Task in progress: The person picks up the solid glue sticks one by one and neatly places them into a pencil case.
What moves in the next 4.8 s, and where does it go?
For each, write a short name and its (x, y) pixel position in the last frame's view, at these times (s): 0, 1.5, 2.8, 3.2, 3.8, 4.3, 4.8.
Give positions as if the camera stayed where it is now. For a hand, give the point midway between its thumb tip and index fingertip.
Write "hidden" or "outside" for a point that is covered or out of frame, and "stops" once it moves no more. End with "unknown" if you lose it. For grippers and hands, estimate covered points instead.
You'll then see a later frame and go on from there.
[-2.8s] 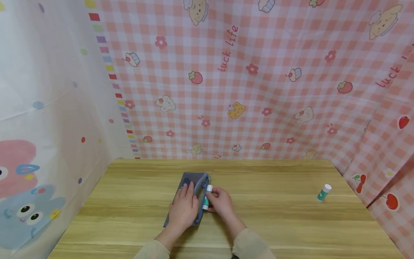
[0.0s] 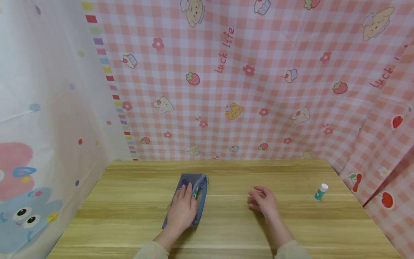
green and white glue stick: (321, 191) (321, 191) (321, 191) (321, 191) (314, 195) (301, 194) (281, 193)
right hand: (250, 187) (303, 194) (321, 188) (316, 186) (309, 187) (296, 186) (277, 185)

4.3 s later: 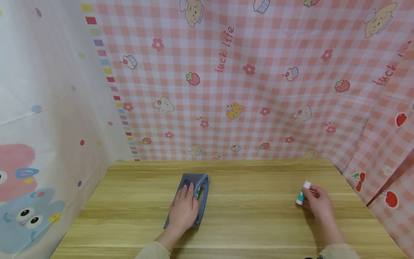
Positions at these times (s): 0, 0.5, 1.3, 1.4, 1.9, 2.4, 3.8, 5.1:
green and white glue stick: (303, 194) (282, 193) (257, 196) (254, 196) (240, 196) (226, 198) (205, 199) hidden
right hand: (299, 185) (279, 185) (255, 187) (252, 187) (238, 187) (224, 189) (205, 190) (225, 190)

